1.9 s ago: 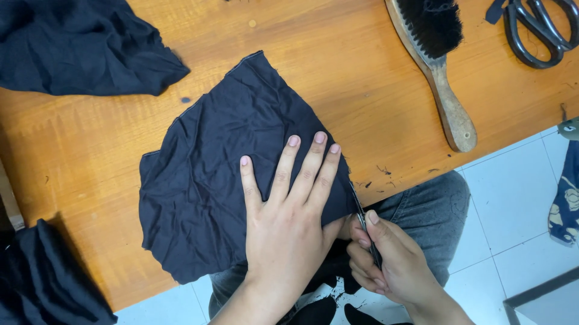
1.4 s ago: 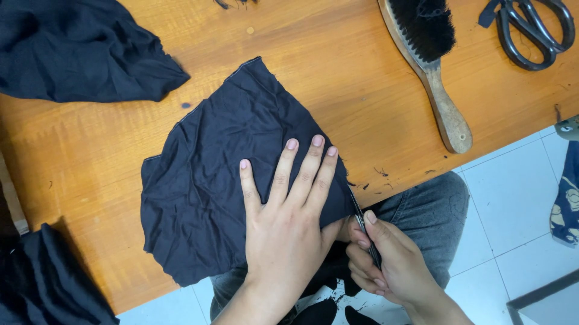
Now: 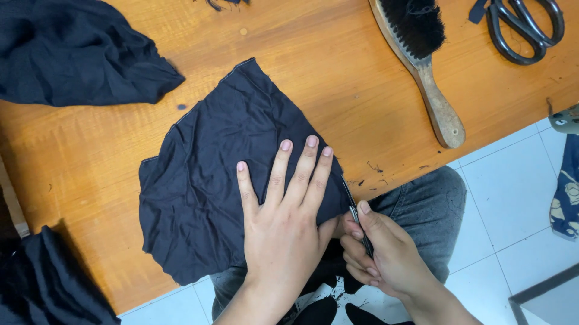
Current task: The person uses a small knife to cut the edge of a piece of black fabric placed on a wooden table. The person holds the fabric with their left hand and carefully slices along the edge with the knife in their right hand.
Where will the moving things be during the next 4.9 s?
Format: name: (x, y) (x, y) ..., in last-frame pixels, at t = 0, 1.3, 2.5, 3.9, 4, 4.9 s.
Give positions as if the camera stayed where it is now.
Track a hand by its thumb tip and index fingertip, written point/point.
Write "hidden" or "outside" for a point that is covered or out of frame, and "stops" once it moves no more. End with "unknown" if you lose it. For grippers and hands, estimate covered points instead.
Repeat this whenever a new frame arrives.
small metal thread snips: (356, 215) (368, 231) (390, 268) (371, 243) (370, 244) (352, 235)
wrinkled black fabric piece: (230, 176) (232, 181) (236, 213) (230, 200) stops
left hand: (340, 214)/(329, 147) (339, 217)/(323, 154) (344, 249)/(344, 235) (340, 220)/(324, 168) (343, 221)/(324, 169) (337, 220)/(322, 170)
right hand: (362, 198)/(356, 240) (375, 218)/(371, 259) (354, 230)/(382, 257) (373, 230)/(375, 269) (374, 229)/(376, 268) (362, 230)/(356, 261)

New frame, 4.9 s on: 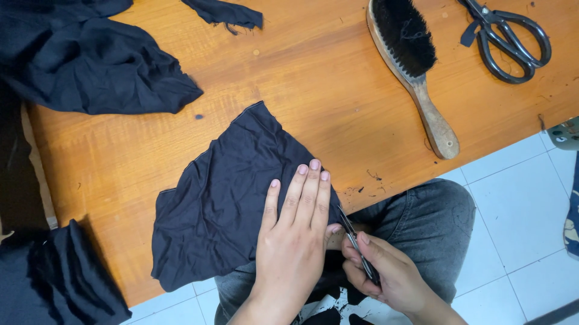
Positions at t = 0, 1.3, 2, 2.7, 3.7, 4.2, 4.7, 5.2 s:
small metal thread snips: (354, 238) (348, 234) (347, 230) (346, 229) (344, 225) (344, 222) (343, 216) (383, 202)
wrinkled black fabric piece: (238, 199) (239, 198) (239, 197) (237, 197) (237, 196) (237, 195) (237, 200) (214, 212)
left hand: (338, 221)/(325, 173) (328, 218)/(324, 172) (332, 218)/(324, 172) (330, 218)/(322, 173) (325, 215)/(323, 173) (322, 215)/(323, 174) (322, 220)/(319, 176) (326, 253)/(296, 164)
right hand: (363, 233)/(357, 264) (356, 230)/(350, 262) (354, 224)/(347, 256) (351, 218)/(345, 252) (349, 212)/(343, 248) (348, 208)/(342, 244) (351, 205)/(344, 243) (372, 215)/(399, 238)

